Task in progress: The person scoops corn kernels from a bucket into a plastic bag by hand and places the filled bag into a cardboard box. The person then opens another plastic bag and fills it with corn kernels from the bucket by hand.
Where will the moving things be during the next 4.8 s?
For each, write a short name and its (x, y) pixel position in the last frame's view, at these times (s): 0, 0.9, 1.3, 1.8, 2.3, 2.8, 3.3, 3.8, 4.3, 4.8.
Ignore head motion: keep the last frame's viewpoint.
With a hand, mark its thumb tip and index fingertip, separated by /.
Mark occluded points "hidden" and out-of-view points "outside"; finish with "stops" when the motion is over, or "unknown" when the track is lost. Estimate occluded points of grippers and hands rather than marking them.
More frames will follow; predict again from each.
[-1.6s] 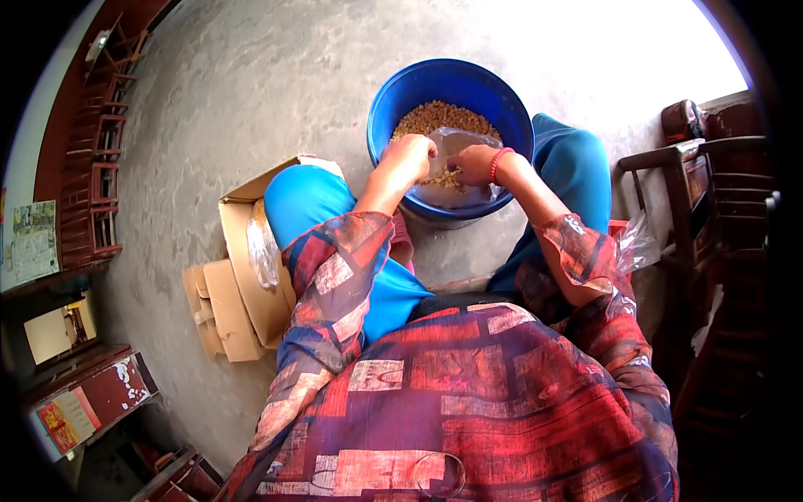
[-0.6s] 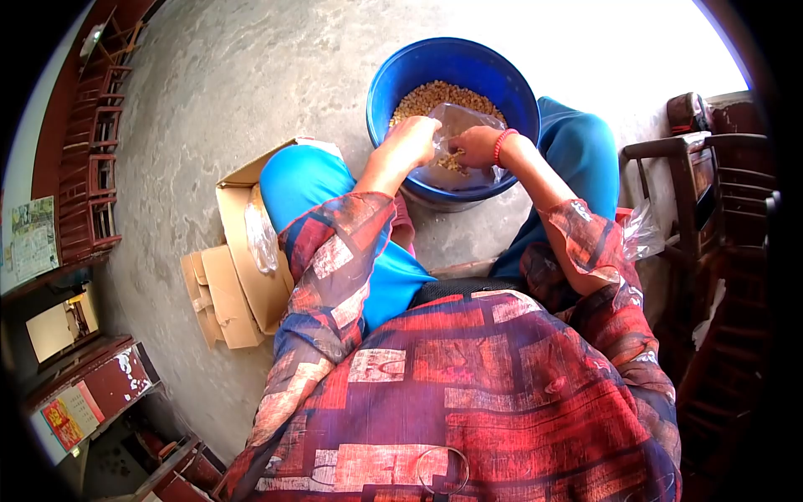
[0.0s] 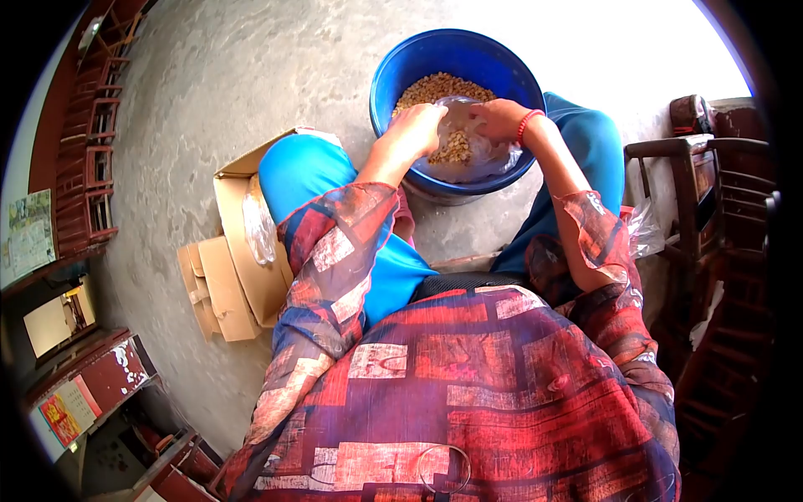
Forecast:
clear plastic bag: (467, 143) (481, 153) (481, 144) (474, 145) (465, 144) (465, 146) (476, 152) (480, 153) (480, 146) (476, 158)
left hand: (426, 135)/(442, 110) (462, 161)/(459, 159) (449, 167)/(459, 161) (430, 149)/(440, 140) (422, 129)/(435, 118) (427, 132)/(441, 120) (434, 155)/(447, 146) (447, 167)/(456, 163) (453, 164)/(457, 162) (442, 163)/(452, 161)
right hand: (478, 131)/(471, 122) (419, 98)/(423, 99) (396, 98)/(394, 107) (425, 57)/(421, 72) (444, 111)/(436, 116) (448, 126)/(443, 124) (451, 116)/(455, 128) (421, 107)/(419, 107) (400, 114)/(405, 122) (411, 88)/(408, 97)

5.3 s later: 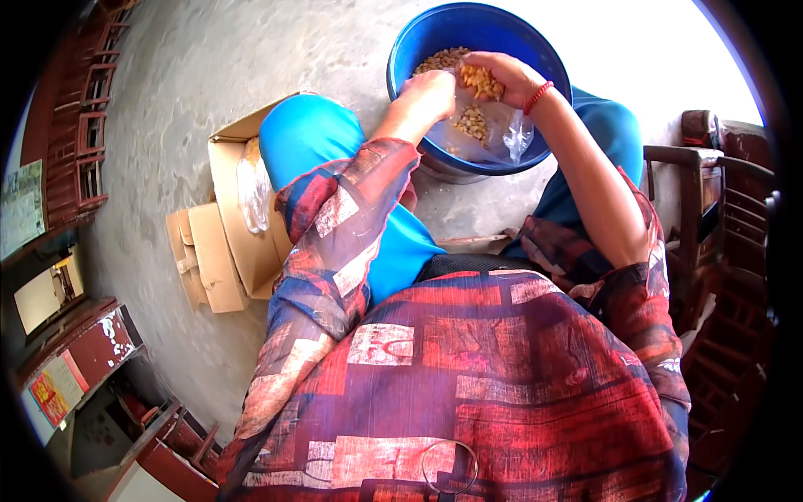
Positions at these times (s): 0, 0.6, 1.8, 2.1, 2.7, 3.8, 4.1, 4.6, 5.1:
clear plastic bag: (482, 123) (481, 122) (471, 104) (471, 65) (476, 80) (469, 76) (462, 79) (478, 83) (477, 81)
left hand: (438, 101)/(443, 94) (442, 100)/(461, 84) (423, 40)/(440, 32) (414, 10)/outside (424, 29)/(420, 46) (452, 40)/(466, 16) (436, 55)/(428, 18) (441, 63)/(475, 60) (432, 69)/(464, 66)
right hand: (462, 58)/(455, 69) (511, 107)/(510, 106) (515, 117)/(512, 119) (520, 45)/(517, 48) (519, 91)/(522, 103) (472, 90)/(452, 70) (467, 84)/(445, 66) (507, 88)/(490, 58) (504, 78)/(490, 50)

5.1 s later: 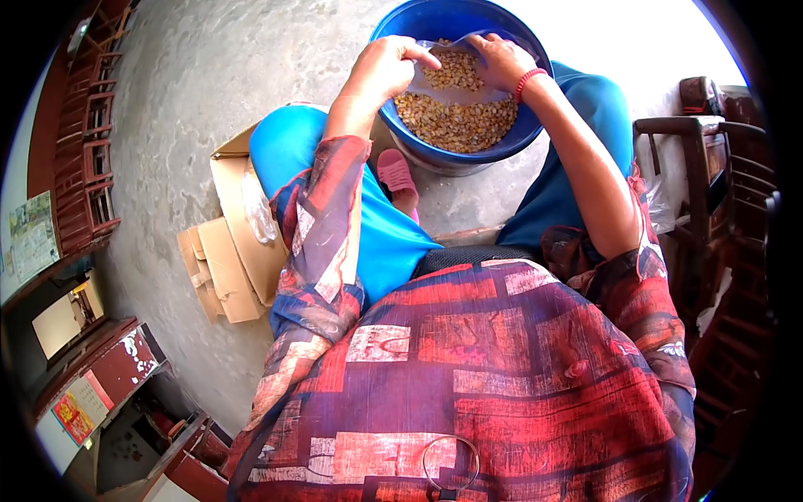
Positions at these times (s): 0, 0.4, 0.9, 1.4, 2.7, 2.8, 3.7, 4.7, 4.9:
clear plastic bag: (453, 70) (449, 74) (453, 67) (451, 67) (467, 60) (466, 61) (463, 56) (458, 77) (458, 77)
left hand: (403, 65)/(434, 57) (403, 55)/(418, 47) (407, 61)/(411, 46) (414, 55)/(409, 35) (413, 43)/(415, 27) (411, 44)/(414, 28) (415, 55)/(421, 36) stops
right hand: (482, 64)/(464, 38) (481, 81)/(472, 61) (473, 40)/(460, 25) (489, 75)/(475, 60) (430, 114)/(417, 109) (418, 113)/(407, 103) (451, 136)/(457, 143) (455, 51)/(444, 53) (453, 52)/(443, 54)

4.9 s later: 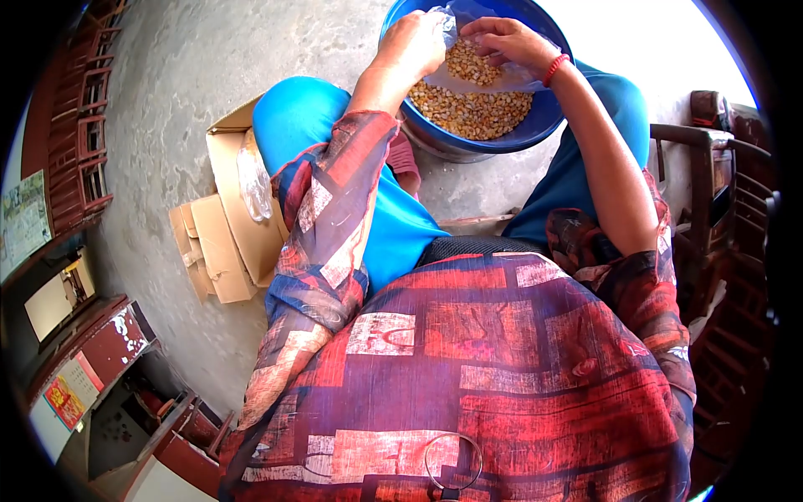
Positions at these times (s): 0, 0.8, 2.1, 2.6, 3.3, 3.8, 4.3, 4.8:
clear plastic bag: (479, 63) (491, 50) (493, 52) (480, 57) (482, 66) (491, 60) stops
left hand: (436, 34)/(442, 18) (442, 32)/(445, 21) (443, 35)/(448, 22) (444, 33)/(447, 20) (442, 37)/(448, 20) (456, 34)/(459, 24) (442, 45)/(451, 24) (457, 37)/(459, 28)
right hand: (475, 37)/(464, 38) (493, 110)/(494, 106) (460, 128)/(460, 133) (470, 43)/(463, 60) (477, 39)/(467, 47) (462, 133)/(450, 119) (470, 137)/(470, 134) (454, 122)/(467, 133)

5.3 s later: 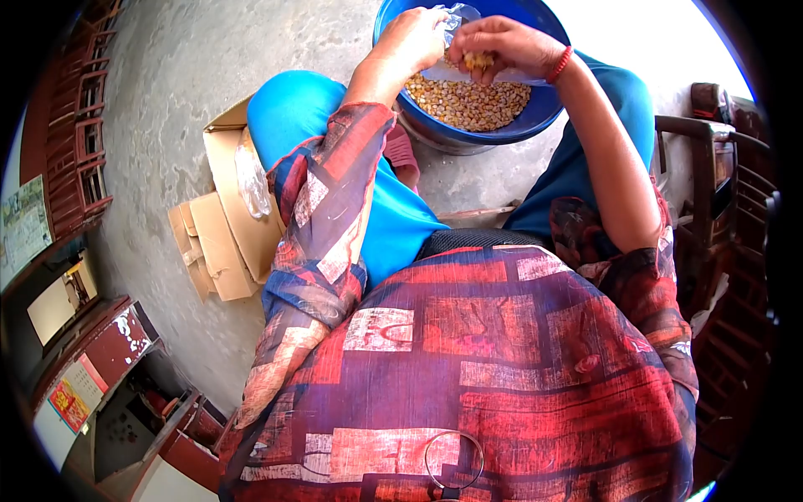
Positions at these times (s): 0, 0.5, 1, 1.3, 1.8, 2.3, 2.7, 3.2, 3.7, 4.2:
clear plastic bag: (477, 56) (479, 55) (486, 50) (486, 50) (479, 43) (475, 45) (471, 56) (474, 56) (479, 50) (474, 38)
left hand: (452, 29)/(454, 23) (445, 27)/(451, 19) (449, 30)/(454, 18) (438, 28)/(448, 18) (445, 27)/(453, 21) (454, 31)/(458, 24) (445, 22)/(451, 19) (446, 20)/(457, 15) (431, 20)/(442, 2) (413, 11)/outside
right hand: (458, 41)/(455, 59) (471, 19)/(467, 24) (449, 122)/(439, 118) (450, 109)/(438, 102) (458, 118)/(464, 120) (465, 78)/(462, 90) (457, 35)/(448, 50) (469, 32)/(457, 33) (478, 30)/(469, 21) (504, 21)/outside

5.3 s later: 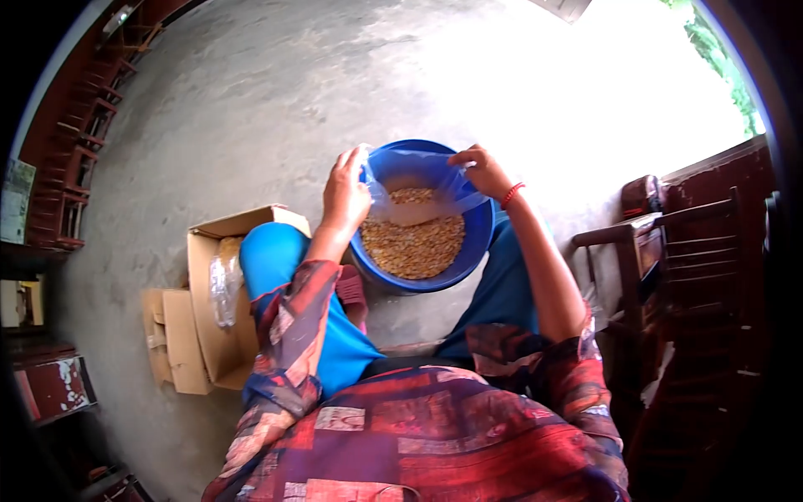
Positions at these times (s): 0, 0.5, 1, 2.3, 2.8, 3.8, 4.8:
left hand: (350, 182)/(360, 145) (351, 179)/(348, 149) (361, 183)/(365, 171) (364, 185)/(355, 165) stops
right hand: (467, 167)/(449, 161) (459, 148)/(445, 135) (475, 172)/(456, 155) (482, 179)/(478, 178) (480, 185)/(484, 187) (475, 186)/(481, 187) (469, 173)/(476, 183)

